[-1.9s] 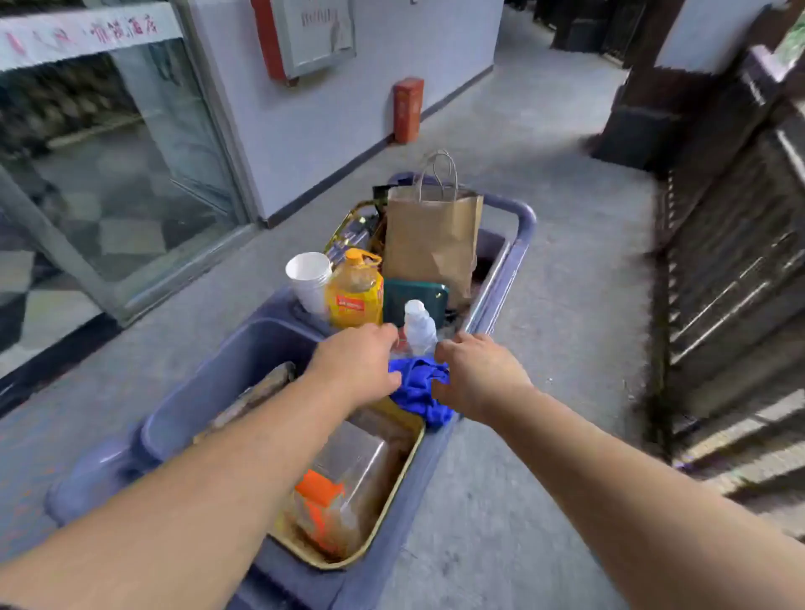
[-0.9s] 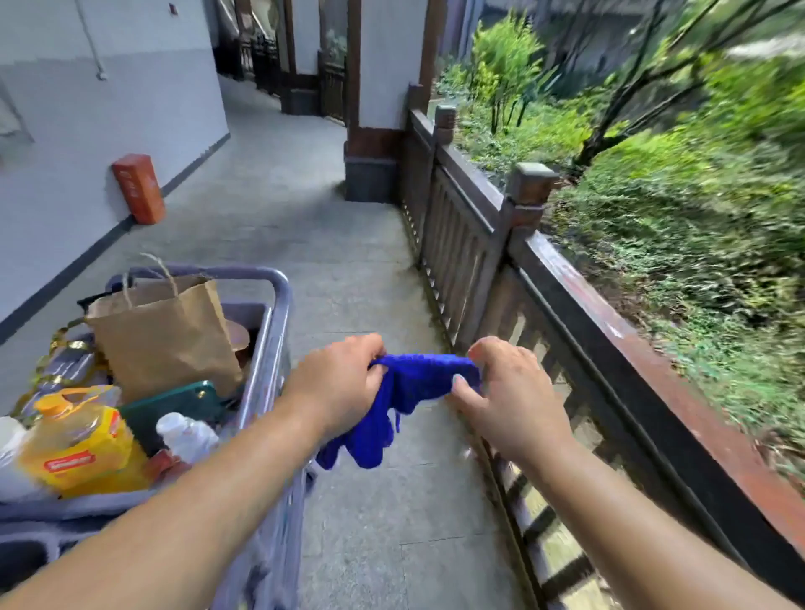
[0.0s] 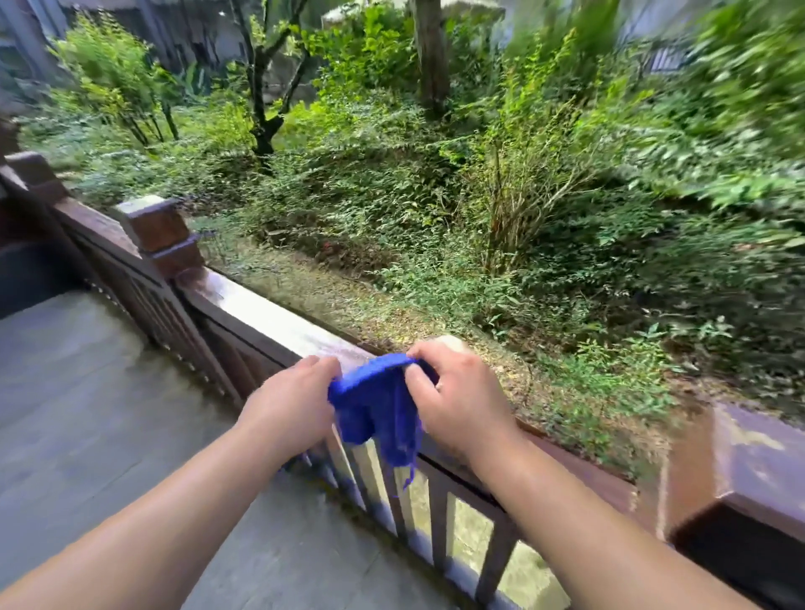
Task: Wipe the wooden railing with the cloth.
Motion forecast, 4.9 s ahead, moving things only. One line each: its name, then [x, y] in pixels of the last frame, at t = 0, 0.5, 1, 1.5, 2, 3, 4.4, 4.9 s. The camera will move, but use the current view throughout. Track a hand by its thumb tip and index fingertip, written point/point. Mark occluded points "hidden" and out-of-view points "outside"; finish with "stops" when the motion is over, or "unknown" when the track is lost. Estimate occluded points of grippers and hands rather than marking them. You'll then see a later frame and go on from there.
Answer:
blue cloth: [379, 402] [484, 397] [545, 494] [565, 446] [464, 408] [302, 335] [177, 279] [91, 264]
left hand: [327, 395]/[328, 394] [467, 400]/[471, 388] [533, 451]/[540, 442] [547, 484]/[563, 481] [446, 429]/[458, 435] [284, 335]/[295, 340] [159, 282]/[171, 281] [85, 252]/[92, 249]
right hand: [414, 364]/[407, 368] [522, 372]/[510, 372] [593, 535]/[594, 512] [567, 487]/[562, 460] [460, 438]/[461, 431] [308, 366]/[337, 329] [165, 292]/[187, 278] [85, 286]/[109, 267]

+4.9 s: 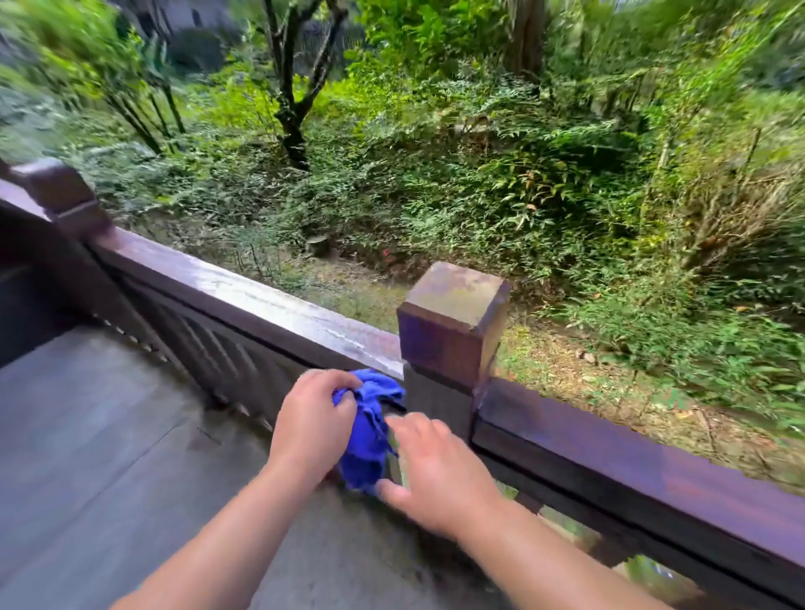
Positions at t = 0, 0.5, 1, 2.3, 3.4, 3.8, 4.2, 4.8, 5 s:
blue cloth: [367, 421] [377, 355] [396, 355] [199, 271] [98, 228] [77, 226] [84, 188] [25, 228] outside
left hand: [344, 395]/[360, 388] [362, 334]/[378, 328] [368, 367]/[378, 369] [182, 272]/[199, 275] [80, 229]/[94, 231] [69, 219]/[78, 214] [76, 190]/[85, 180] [41, 205]/[48, 201] outside/[0, 255]
right hand: [380, 483]/[391, 420] [342, 424]/[385, 381] [344, 400]/[358, 393] [190, 291]/[222, 262] [98, 257]/[127, 233] [65, 237]/[92, 220] [86, 198]/[93, 191] [17, 237]/[4, 242] outside

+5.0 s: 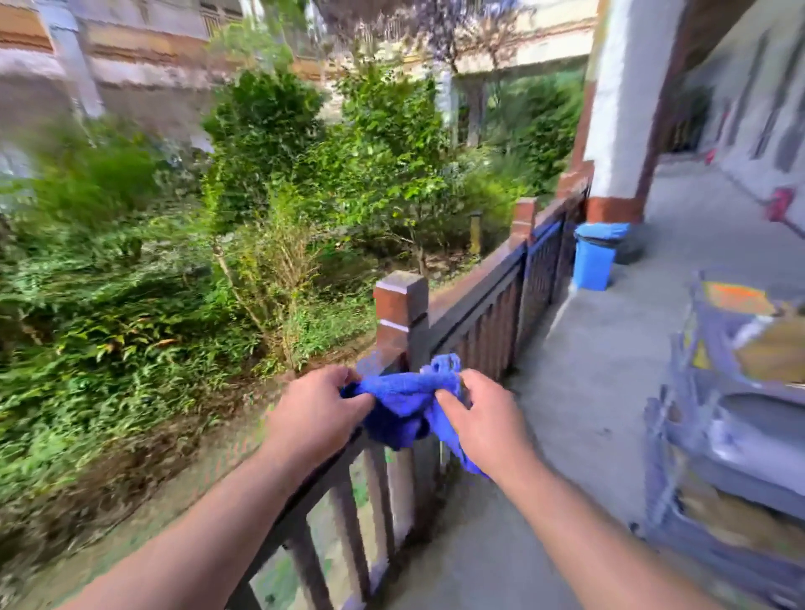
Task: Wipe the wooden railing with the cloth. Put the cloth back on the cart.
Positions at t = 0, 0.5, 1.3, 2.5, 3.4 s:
blue cloth: [407, 402] [584, 379] [540, 280] [595, 242] [667, 243]
left hand: [367, 399]/[358, 400] [548, 353]/[535, 356] [516, 258]/[515, 259] [593, 235]/[590, 226] [662, 242]/[666, 235]
right hand: [441, 394]/[451, 395] [620, 355]/[650, 381] [560, 296]/[560, 298] [597, 249]/[602, 251] [675, 247]/[674, 244]

